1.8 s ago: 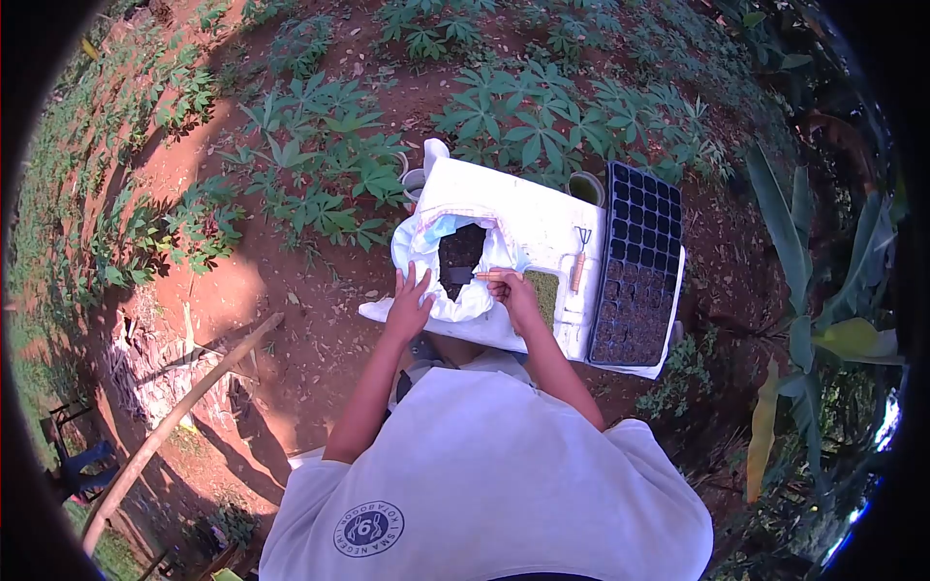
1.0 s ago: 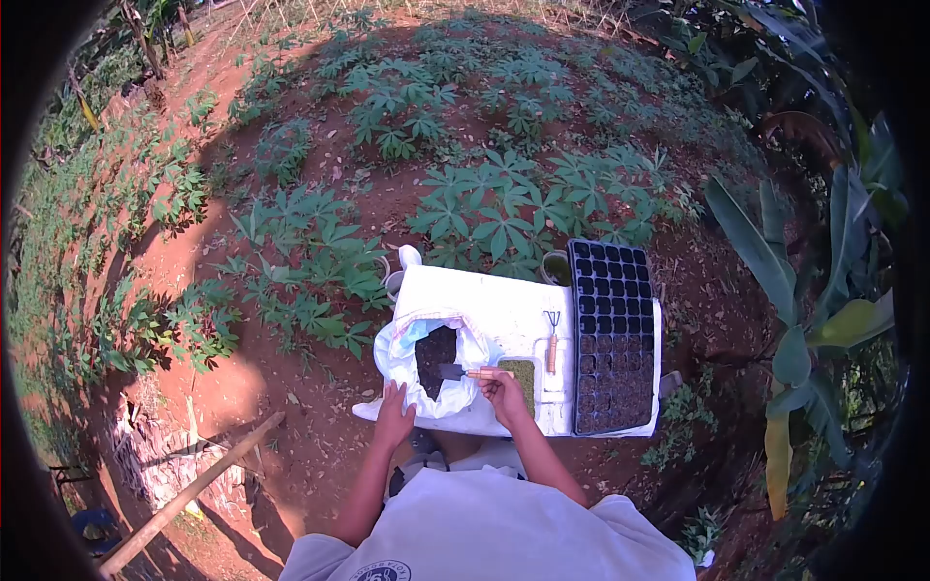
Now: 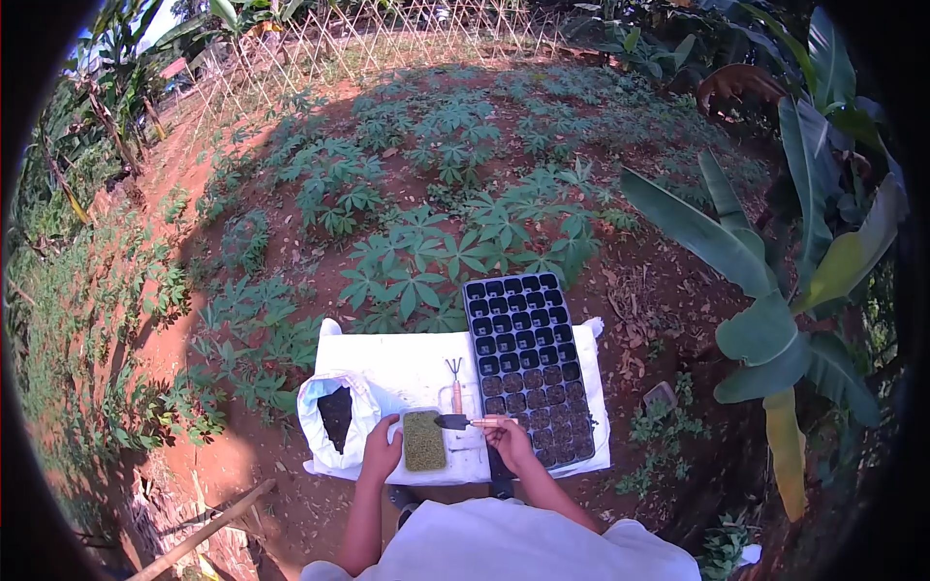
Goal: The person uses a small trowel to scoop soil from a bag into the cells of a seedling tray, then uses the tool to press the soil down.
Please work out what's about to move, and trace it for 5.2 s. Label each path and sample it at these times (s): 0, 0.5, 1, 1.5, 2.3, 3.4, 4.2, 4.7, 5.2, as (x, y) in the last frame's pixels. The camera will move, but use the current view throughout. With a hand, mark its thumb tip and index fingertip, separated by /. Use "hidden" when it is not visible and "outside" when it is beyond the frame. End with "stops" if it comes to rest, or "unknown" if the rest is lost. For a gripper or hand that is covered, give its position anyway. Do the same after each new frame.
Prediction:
small trowel with wooden handle: (471, 423) (583, 399) (597, 384) (590, 394) (388, 425) (341, 429) (352, 432) (354, 429) (403, 423)
left hand: (399, 430)/(397, 417) (506, 424)/(493, 403) (516, 427)/(494, 398) (511, 423)/(488, 398) (364, 442)/(360, 428) (331, 457)/(324, 437) (314, 445)/(311, 444) (313, 447)/(311, 444) (322, 438)/(320, 429)
right hand: (501, 420)/(487, 418) (607, 402)/(594, 398) (609, 394)/(605, 384) (593, 406)/(596, 390) (402, 436)/(397, 419) (349, 430)/(349, 425) (365, 428)/(362, 428) (370, 425)/(365, 425) (435, 424)/(423, 426)

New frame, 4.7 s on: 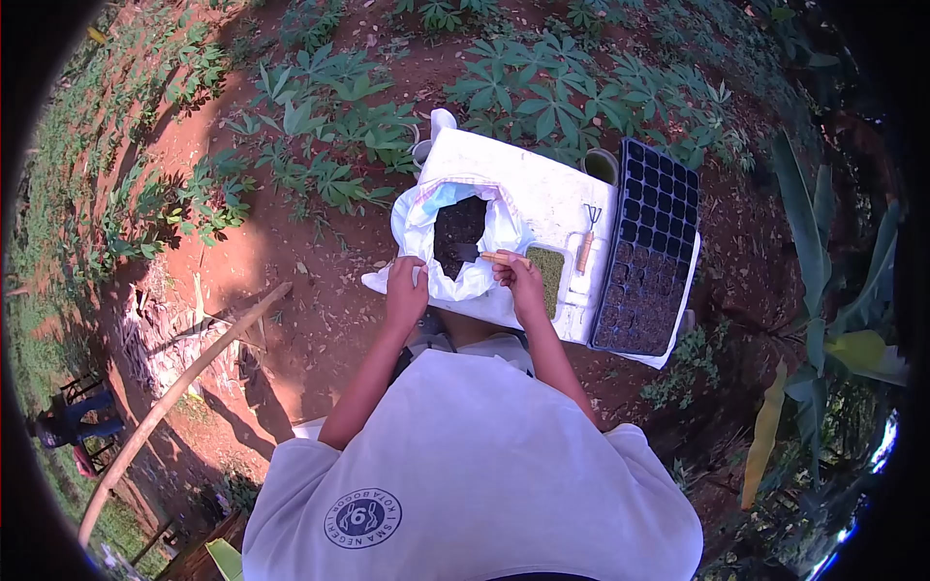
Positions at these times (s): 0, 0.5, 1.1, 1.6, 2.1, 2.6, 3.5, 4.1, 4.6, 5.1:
small trowel with wooden handle: (484, 256) (560, 267) (681, 314) (704, 296) (703, 298) (684, 288) (502, 246) (466, 247) (482, 257) (487, 254)
left hand: (423, 270)/(420, 265) (452, 262)/(452, 250) (619, 309)/(619, 283) (627, 312)/(622, 285) (632, 314)/(630, 285) (624, 303)/(618, 276) (450, 250)/(437, 218) (433, 278)/(420, 246) (425, 276)/(420, 269) (407, 271)/(403, 266)
right hand: (511, 256)/(498, 253) (595, 280)/(578, 277) (693, 333)/(685, 319) (709, 311)/(706, 300) (700, 309)/(704, 296) (687, 301)/(686, 285) (508, 271)/(508, 244) (466, 272)/(470, 243) (490, 275)/(490, 257) (501, 264)/(499, 254)

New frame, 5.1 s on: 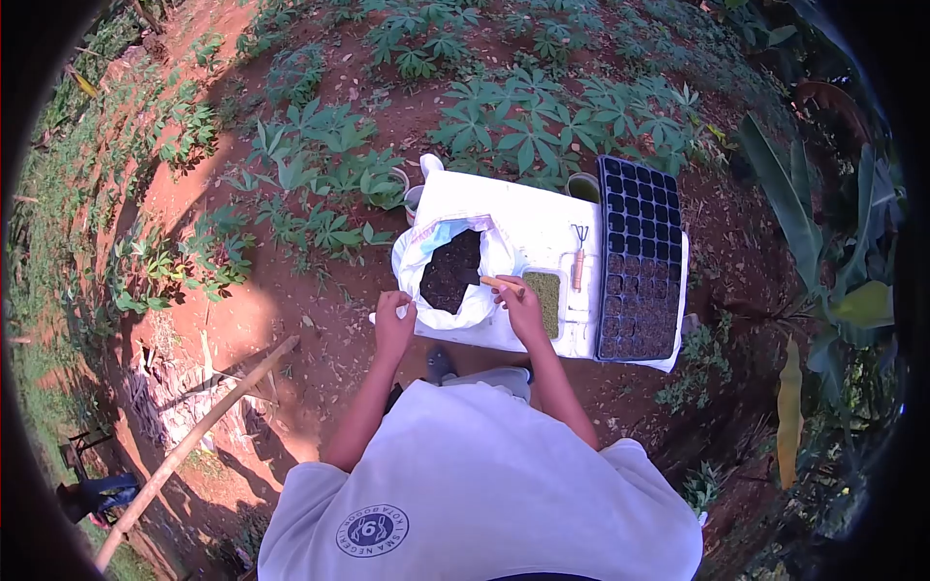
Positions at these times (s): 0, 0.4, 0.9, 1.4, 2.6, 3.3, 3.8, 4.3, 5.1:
small trowel with wooden handle: (485, 280) (479, 280) (481, 283) (471, 278) (490, 284) (628, 285) (696, 310) (697, 292) (695, 294)
left hand: (412, 305)/(408, 301) (417, 303)/(416, 298) (433, 311)/(427, 286) (435, 316)/(428, 286) (432, 319)/(425, 290) (554, 296)/(561, 265) (615, 311)/(612, 282) (623, 313)/(615, 284) (632, 310)/(616, 287)
right hand: (500, 288)/(496, 280) (495, 284)/(489, 279) (500, 286)/(493, 282) (480, 287)/(476, 275) (520, 288)/(508, 285) (651, 303)/(640, 295) (707, 325)/(702, 317) (697, 304)/(700, 295) (697, 305)/(698, 297)

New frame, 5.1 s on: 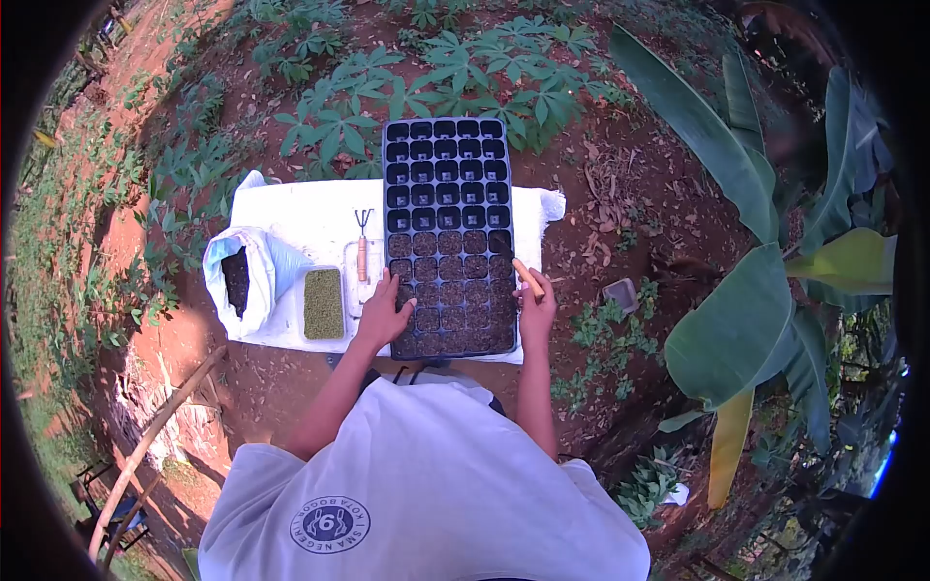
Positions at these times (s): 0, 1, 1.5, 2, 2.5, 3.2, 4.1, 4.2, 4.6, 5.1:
small trowel with wooden handle: (520, 269) (245, 281) (231, 296) (246, 297) (241, 297) (247, 299) (250, 305) (249, 303) (249, 297) (251, 294)
left hand: (411, 301)/(394, 275) (217, 318)/(211, 305) (223, 319)/(216, 296) (231, 319)/(229, 294) unknown
right hand: (524, 284)/(529, 271) (257, 285)/(256, 271) (236, 304)/(238, 291) (253, 302)/(256, 296) (246, 304)/(250, 296) (258, 299)/(259, 296) (262, 303)/(260, 302) (262, 306)/(261, 304) (261, 295)/(261, 294) (268, 296)/(263, 294)

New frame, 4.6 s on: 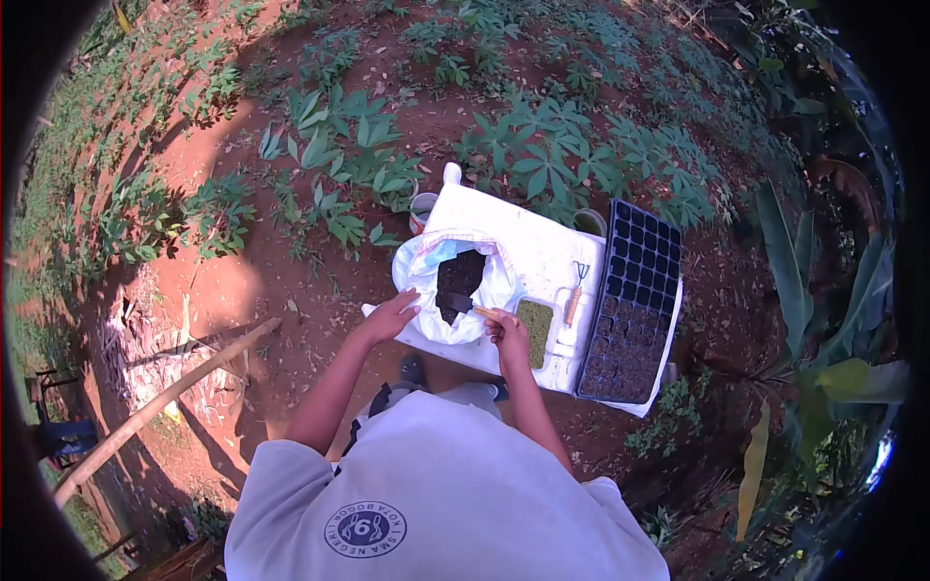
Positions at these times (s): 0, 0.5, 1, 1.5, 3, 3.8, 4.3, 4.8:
small trowel with wooden handle: (475, 308) (492, 308) (568, 311) (663, 338) (682, 350) (618, 332) (499, 320) (471, 291)
left hand: (417, 311)/(418, 295) (424, 318)/(422, 295) (490, 281)/(490, 259) (608, 334)/(609, 311) (618, 351)/(606, 322) (587, 328)/(573, 294) (424, 296)/(418, 271) (419, 310)/(412, 292)
right hand: (500, 313)/(491, 309) (520, 318)/(508, 313) (594, 329)/(582, 321) (674, 359)/(668, 346) (677, 364)/(683, 350) (622, 348)/(623, 339) (505, 330)/(505, 321) (476, 305)/(479, 285)

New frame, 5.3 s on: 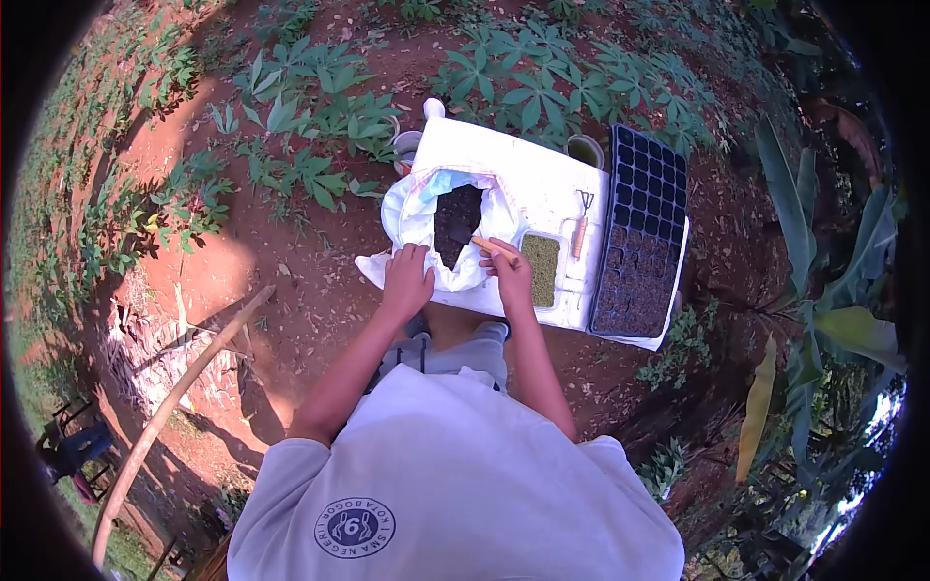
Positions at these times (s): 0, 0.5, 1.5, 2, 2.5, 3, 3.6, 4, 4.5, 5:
small trowel with wooden handle: (477, 241) (471, 250) (478, 252) (481, 247) (580, 257) (681, 290) (695, 276) (701, 278) (700, 283) (677, 278)
left hand: (431, 271)/(426, 250) (428, 270)/(426, 249) (422, 268)/(422, 248) (420, 275)/(415, 257) (466, 254)/(465, 241) (628, 292)/(623, 269) (622, 297)/(607, 263) stops
right hand: (495, 251)/(489, 239) (495, 257)/(486, 249) (510, 255)/(496, 251) (520, 253)/(501, 249) (611, 275)/(594, 266) (692, 307)/(684, 296) (701, 288)/(698, 278) (699, 291)/(703, 279) (698, 293)/(702, 280) (696, 287)/(679, 273)

